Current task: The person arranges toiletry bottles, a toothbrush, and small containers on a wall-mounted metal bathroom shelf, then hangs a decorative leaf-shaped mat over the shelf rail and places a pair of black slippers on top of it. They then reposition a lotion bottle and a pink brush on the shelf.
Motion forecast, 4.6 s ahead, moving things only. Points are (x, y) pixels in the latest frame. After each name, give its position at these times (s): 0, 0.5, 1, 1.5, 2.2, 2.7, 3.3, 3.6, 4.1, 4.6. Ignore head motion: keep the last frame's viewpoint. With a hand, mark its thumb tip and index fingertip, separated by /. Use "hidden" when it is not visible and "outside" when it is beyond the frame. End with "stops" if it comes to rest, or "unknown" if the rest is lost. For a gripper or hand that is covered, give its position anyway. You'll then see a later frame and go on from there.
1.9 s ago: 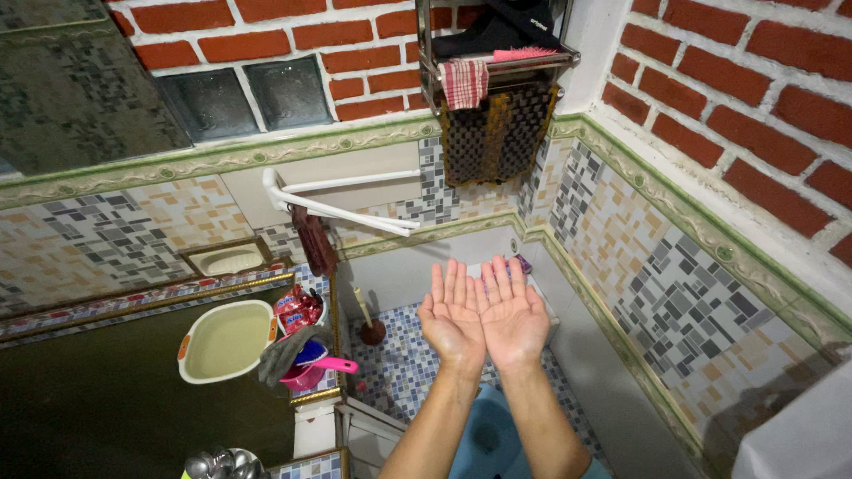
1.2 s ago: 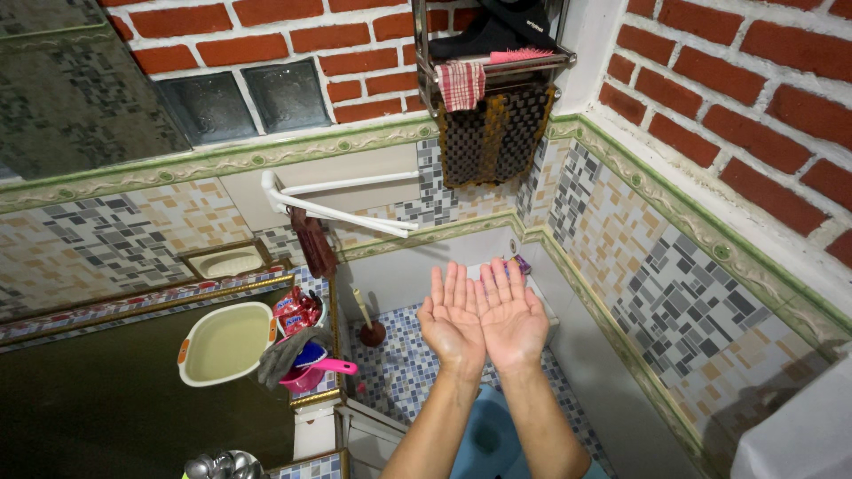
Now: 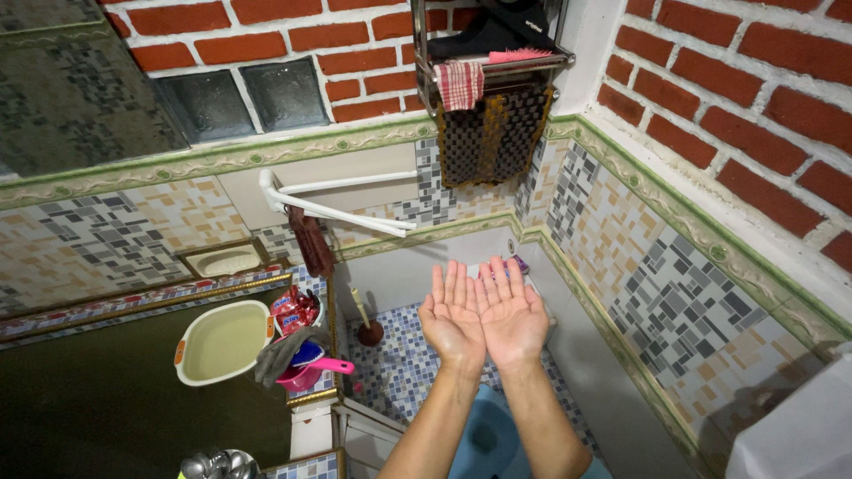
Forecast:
left hand: (428, 294)/(439, 264) (430, 294)/(440, 265) (432, 295)/(443, 266) (425, 297)/(439, 284) (401, 318)/(409, 308) (411, 282)/(418, 277) (427, 190)/(434, 186) (424, 150)/(433, 149) (431, 105)/(439, 98) (444, 34)/(446, 18)
right hand: (528, 285)/(510, 258) (529, 285)/(510, 258) (529, 287)/(511, 259) (539, 294)/(524, 286) (566, 299)/(555, 295) (548, 274)/(539, 272) (514, 193)/(509, 193) (501, 146)/(495, 147) (491, 95)/(482, 97) (499, 25)/(487, 27)

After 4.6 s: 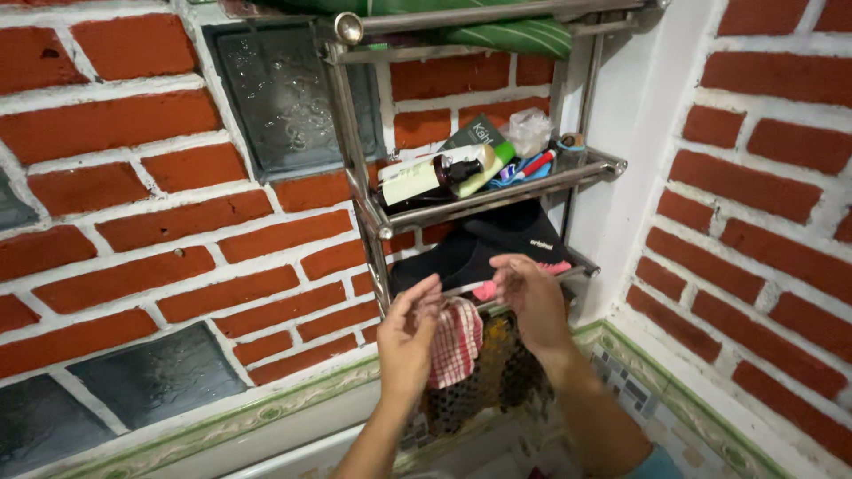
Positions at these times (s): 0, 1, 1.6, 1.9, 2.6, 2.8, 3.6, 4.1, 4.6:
brown pump shampoo bottle: (419, 180) (451, 180) (438, 169) (427, 168) (416, 175) (415, 175) (411, 180) (410, 180) (405, 172)
white Dove bottle: (466, 157) (466, 157) (466, 157) (466, 157) (466, 157) (466, 169) (484, 128) (479, 125) (456, 124)
left hand: (436, 304)/(435, 275) (437, 210)/(422, 168) (447, 202)/(414, 141) (437, 197)/(405, 149) (429, 197)/(386, 156) (424, 202)/(385, 157) (401, 198)/(382, 164) (398, 189)/(386, 162) (407, 190)/(391, 162)
right hand: (519, 263)/(497, 264) (471, 186)/(472, 161) (433, 140)/(433, 130) (427, 156)/(423, 138) (462, 172)/(478, 135) (464, 191)/(479, 164) (476, 116)/(486, 101) (477, 111)/(490, 89) (452, 113)/(468, 96)

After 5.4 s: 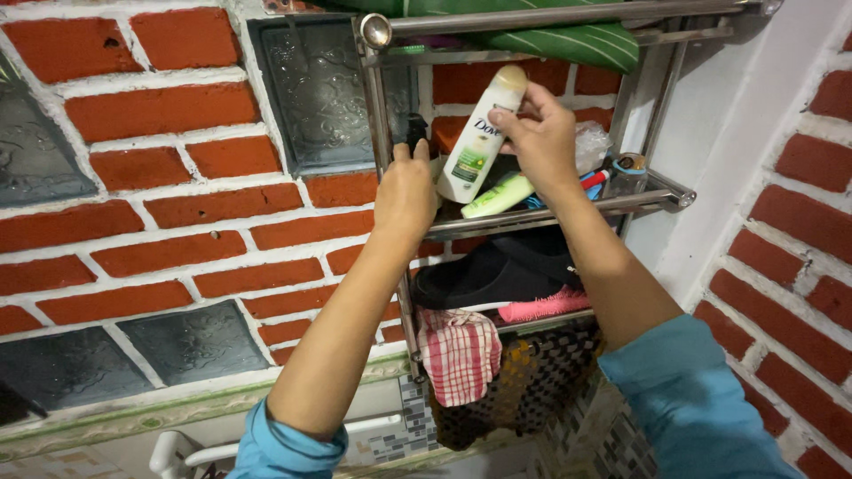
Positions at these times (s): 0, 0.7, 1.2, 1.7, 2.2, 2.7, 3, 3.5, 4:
brown pump shampoo bottle: (421, 166) (401, 152) stops
white Dove bottle: (481, 136) (431, 162) stops
dark green Kahf tube: (506, 169) (506, 169) (506, 169) (499, 154) (498, 155) (494, 157) (475, 149) (464, 146) (463, 145)
left hand: (420, 183)/(419, 145) (438, 193)/(416, 169) (432, 194)/(406, 157) (478, 209)/(473, 191) (494, 227)/(492, 205) stops
right hand: (494, 113)/(501, 84) (434, 167)/(432, 151) (453, 173)/(450, 158) (518, 154)/(528, 129) (523, 162)/(540, 150) (519, 157)/(532, 139) (490, 133)/(488, 119) (474, 147)/(482, 118) (479, 157)/(483, 117)

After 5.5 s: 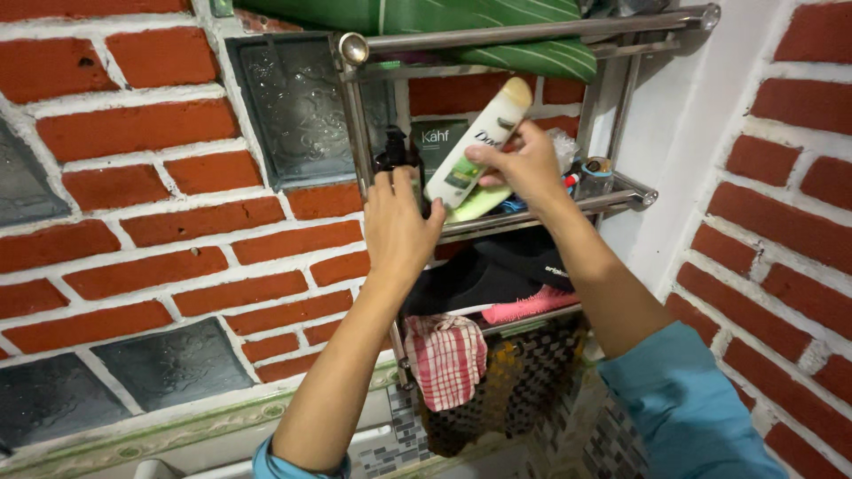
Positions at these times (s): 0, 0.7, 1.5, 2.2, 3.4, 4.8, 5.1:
white Dove bottle: (479, 144) (498, 133) (494, 128) (496, 129) (467, 113) stops
light green bottle with green cap: (479, 202) (487, 190) (454, 171) (446, 157) (462, 159) (472, 170) (475, 172)
left hand: (440, 203)/(412, 174) (485, 212)/(464, 197) (471, 200)/(431, 172) (462, 178)/(427, 163) (481, 188)/(447, 167) (463, 194)/(449, 179) (460, 188)/(455, 182)
right hand: (472, 151)/(484, 133) (489, 144)/(501, 124) (484, 132)/(492, 123) (483, 123)/(511, 123) (460, 169)/(460, 148) (479, 167)/(484, 142) (488, 176)/(498, 150)

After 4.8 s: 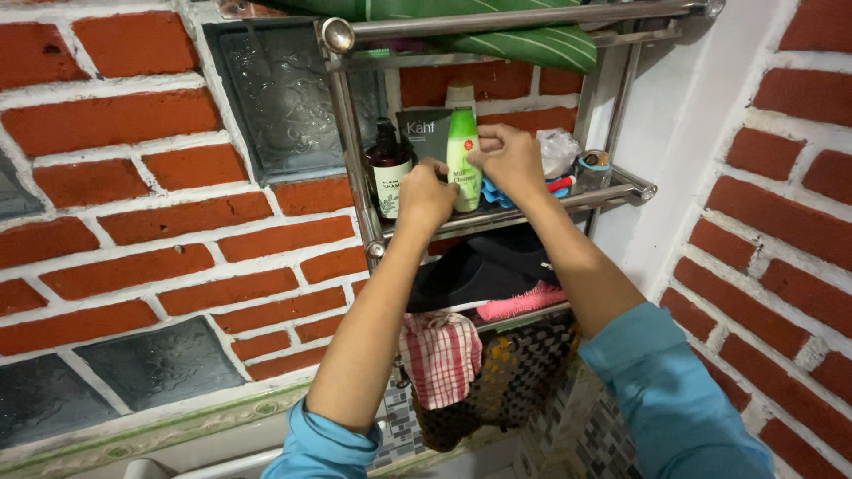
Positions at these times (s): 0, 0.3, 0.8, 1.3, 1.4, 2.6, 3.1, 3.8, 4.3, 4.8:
small clear plastic bag with white contents: (556, 152) (556, 152) (538, 155) (539, 151) (538, 151) (463, 176) (430, 185) (432, 197) (432, 198) (441, 199)
left hand: (455, 186)/(441, 170) (452, 180)/(447, 174) (452, 178)/(443, 182) (519, 198)/(510, 192) (518, 200)/(508, 196) (425, 160)/(425, 164) (404, 178)/(400, 174) (411, 200)/(404, 202) (415, 201)/(406, 200) (427, 201)/(415, 195)
right hand: (471, 157)/(476, 132) (480, 167)/(490, 140) (544, 154)/(545, 139) (555, 157)/(554, 153) (556, 157)/(555, 153) (495, 183)/(496, 172) (459, 194)/(459, 187) (463, 203)/(456, 199) (470, 204)/(455, 200) (512, 177)/(501, 170)

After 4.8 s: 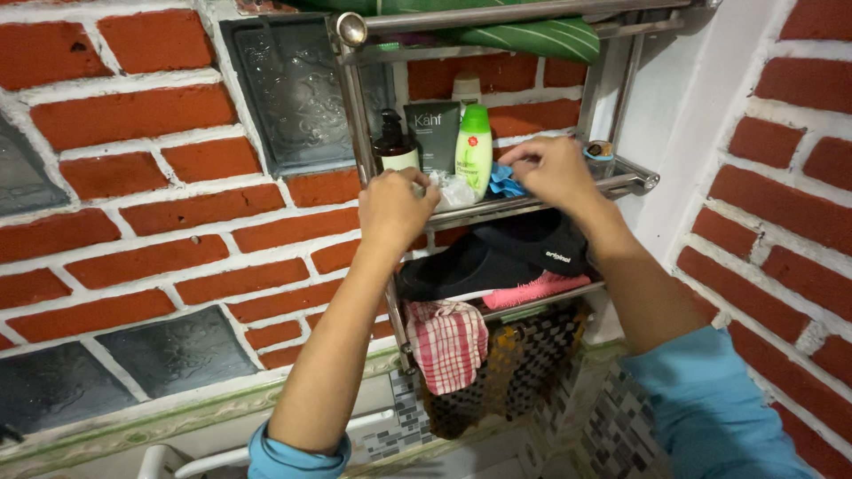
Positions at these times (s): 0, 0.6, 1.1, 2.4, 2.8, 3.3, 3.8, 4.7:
small clear container with blue rim: (599, 160) (599, 160) (595, 160) (593, 145) (531, 157) (500, 172) (490, 170) (488, 169)
blue and white toothbrush: (552, 166) (552, 166) (552, 166) (552, 166) (547, 165) (543, 164) (540, 163) (527, 143)
left hand: (436, 192)/(425, 187) (481, 201)/(471, 183) (509, 211)/(502, 193) (507, 216)/(497, 197) (515, 190)/(493, 162) (517, 200)/(483, 183) (509, 195)/(469, 171) (508, 198)/(470, 173)
right hand: (522, 169)/(510, 162) (600, 144)/(614, 120) (587, 169)/(611, 151) (580, 149)/(614, 119) (535, 166)/(551, 124) (510, 182)/(516, 138) (549, 153)/(543, 147) (534, 158)/(534, 139)

